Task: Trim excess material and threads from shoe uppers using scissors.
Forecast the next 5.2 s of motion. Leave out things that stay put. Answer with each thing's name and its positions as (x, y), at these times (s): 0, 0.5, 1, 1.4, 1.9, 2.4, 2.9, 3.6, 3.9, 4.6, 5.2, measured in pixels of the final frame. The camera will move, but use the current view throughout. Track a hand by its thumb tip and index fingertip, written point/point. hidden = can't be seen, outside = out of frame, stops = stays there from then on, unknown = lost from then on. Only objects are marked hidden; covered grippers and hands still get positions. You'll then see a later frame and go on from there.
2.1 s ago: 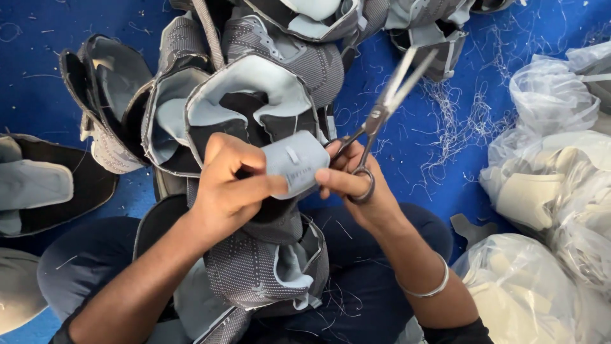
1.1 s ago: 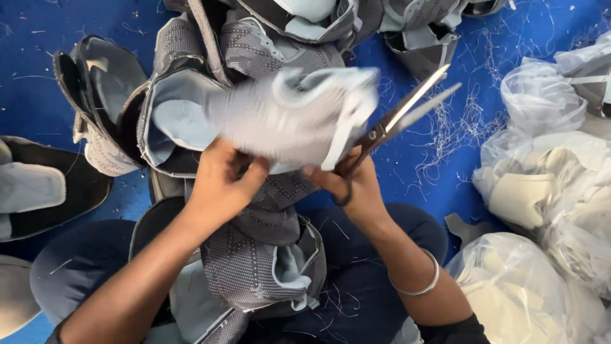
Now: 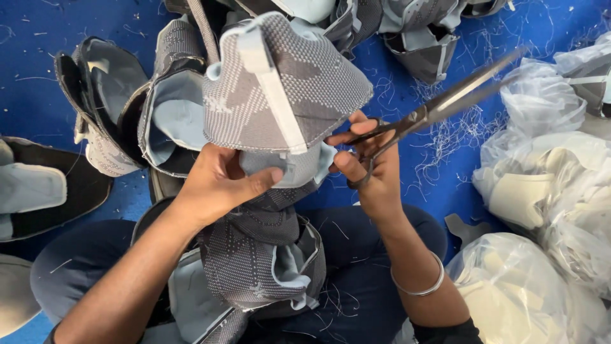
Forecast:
metal scissors with dark handles: (416, 118) (392, 116) (342, 110) (293, 152) (277, 170) (285, 155) (305, 140) (390, 123) (316, 144) (314, 144) (381, 104)
gray knit shoe upper with pale lining: (282, 100) (290, 102) (268, 102) (245, 84) (238, 87) (216, 83) (217, 83) (323, 92) (280, 107) (238, 85) (257, 91)
left hand: (274, 178)/(276, 136) (265, 193)/(280, 152) (262, 147)/(258, 139) (213, 109)/(209, 112) (223, 117)/(217, 117) (223, 116)/(212, 117) (229, 121)/(221, 120) (282, 168)/(262, 133) (259, 148)/(256, 133) (239, 128)/(231, 113) (187, 125)/(211, 94)
right hand: (341, 159)/(359, 127) (350, 141)/(353, 129) (329, 158)/(318, 162) (339, 187)/(312, 214) (327, 199)/(312, 226) (293, 204)/(323, 192) (301, 186)/(320, 176) (323, 165)/(344, 149) (301, 184)/(316, 175) (309, 174)/(335, 176) (332, 145)/(339, 130)

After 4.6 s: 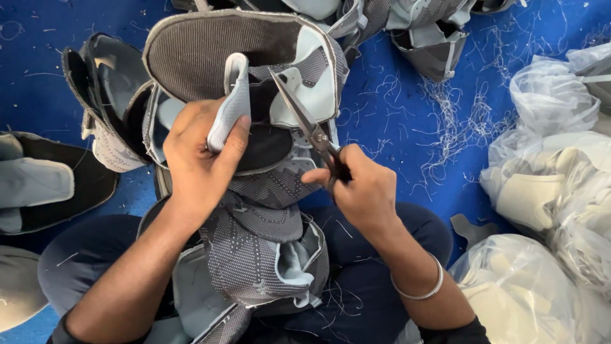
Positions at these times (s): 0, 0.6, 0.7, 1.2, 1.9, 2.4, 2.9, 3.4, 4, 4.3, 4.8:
metal scissors with dark handles: (319, 139) (388, 98) (394, 97) (407, 103) (395, 102) (438, 109) (437, 107) (430, 116) (417, 119) (448, 114) (353, 129)
gray knit shoe upper with pale lining: (243, 76) (262, 83) (264, 83) (270, 83) (278, 103) (301, 109) (302, 108) (282, 94) (330, 118) (356, 109) (299, 205)
left hand: (244, 121)/(237, 105) (192, 115)/(216, 86) (199, 126)/(221, 96) (260, 145)/(283, 105) (227, 117)/(230, 84) (252, 134)/(258, 103) (256, 135)/(259, 107) (272, 155)/(261, 113) (317, 239)/(329, 200) (286, 161)/(285, 149) (157, 88)/(178, 84)
right hand: (314, 168)/(340, 170) (337, 139)/(345, 125) (337, 140)/(346, 119) (356, 143)/(351, 128) (337, 148)/(349, 135) (358, 156)/(379, 129) (360, 154)/(380, 128) (349, 146)/(374, 127) (373, 163)/(342, 129) (385, 168)/(370, 111) (356, 189)/(340, 173)

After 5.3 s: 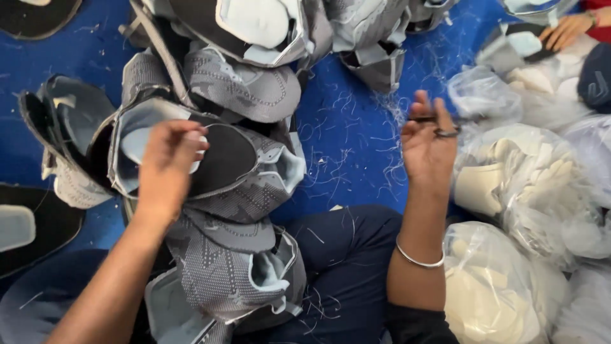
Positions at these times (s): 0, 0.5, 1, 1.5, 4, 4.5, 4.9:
metal scissors with dark handles: (437, 122) (301, 108) (306, 80) (316, 87) (360, 255) (277, 139) (272, 147)
gray knit shoe upper with pale lining: (181, 153) (166, 136) (130, 98) (185, 96) (185, 98) (157, 93) (126, 89)
left hand: (191, 137)/(191, 127) (214, 183)/(214, 138) (198, 172)/(199, 137) (166, 150)/(169, 131) (199, 142)/(188, 117) (160, 126)/(166, 109) (167, 131)/(158, 110)
right hand: (447, 104)/(432, 100) (305, 140)/(306, 135) (292, 113)/(299, 117) (304, 121)/(305, 129) outside/(284, 322) (281, 180)/(311, 167) (279, 183)/(313, 166)

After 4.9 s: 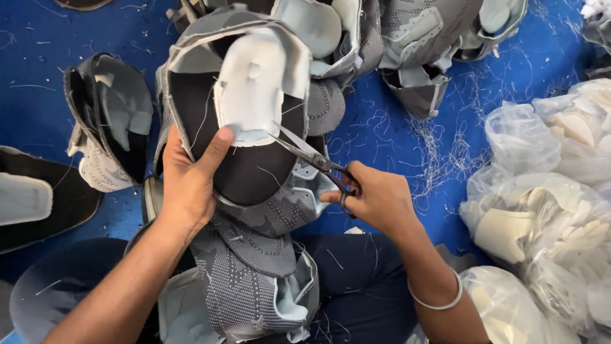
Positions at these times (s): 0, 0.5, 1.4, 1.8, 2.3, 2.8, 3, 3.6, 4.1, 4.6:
metal scissors with dark handles: (319, 161) (319, 163) (312, 169) (313, 171) (330, 152) (335, 151) (331, 153) (331, 149) (338, 149) (332, 157)
gray knit shoe upper with pale lining: (239, 113) (248, 127) (251, 124) (256, 122) (263, 131) (273, 142) (274, 140) (267, 137) (274, 142) (272, 142)
left hand: (225, 134)/(217, 108) (226, 133)/(222, 113) (251, 150)/(228, 112) (256, 152)/(232, 116) (257, 156)/(239, 117) (260, 164)/(247, 126) (261, 164)/(249, 125) (255, 159)/(239, 119) (259, 162)/(247, 126) (261, 161)/(247, 124)
right hand: (321, 200)/(357, 189) (334, 180)/(358, 187) (313, 194)/(351, 194) (320, 190)/(347, 192) (321, 188)/(360, 182) (338, 174)/(359, 183) (327, 181)/(361, 181) (328, 179)/(365, 185) (340, 175)/(361, 186) (325, 181)/(361, 181)

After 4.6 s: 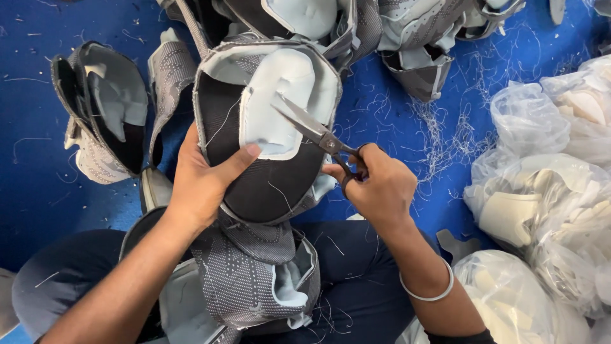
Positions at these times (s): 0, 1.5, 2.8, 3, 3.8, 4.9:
metal scissors with dark handles: (328, 143) (416, 136) (316, 146) (319, 146) (317, 152) (307, 162)
gray knit shoe upper with pale lining: (265, 129) (346, 125) (221, 91) (214, 85) (225, 89) (235, 102)
left hand: (254, 149)/(239, 112) (310, 230)/(327, 195) (238, 139)/(241, 127) (228, 132)/(231, 119) (240, 139)/(243, 125) (227, 140)/(222, 116)
right hand: (322, 168)/(359, 167) (341, 192)/(336, 181) (310, 177)/(349, 177) (315, 172)/(350, 173) (310, 180)/(350, 180) (317, 180)/(345, 187)

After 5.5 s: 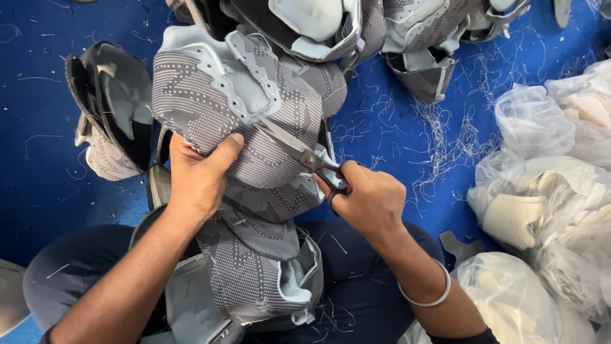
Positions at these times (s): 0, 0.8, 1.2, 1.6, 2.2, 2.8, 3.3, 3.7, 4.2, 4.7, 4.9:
metal scissors with dark handles: (310, 160) (308, 162) (305, 159) (328, 150) (432, 128) (385, 126) (307, 181) (291, 191) (322, 154) (335, 147) (302, 159)
gray knit shoe upper with pale lining: (237, 103) (233, 103) (241, 107) (250, 106) (308, 131) (286, 127) (268, 152) (274, 153) (266, 152) (212, 81) (216, 81)
left hand: (237, 141)/(229, 118) (236, 143)/(224, 113) (242, 148)/(233, 119) (248, 151)/(240, 119) (259, 142)/(267, 130) (221, 121)/(226, 108) (209, 127)/(200, 126) (229, 141)/(220, 139) (233, 123)/(240, 115) (259, 161)/(252, 129) (248, 145)/(241, 111)
right hand: (318, 178)/(349, 186) (303, 188)/(345, 190) (300, 189)/(336, 187) (312, 188)/(340, 188) (361, 163)/(381, 142) (341, 162)/(358, 153) (362, 211)/(330, 234) (348, 222)/(325, 248) (343, 199)/(329, 214) (335, 189)/(333, 200) (306, 205)/(315, 209)

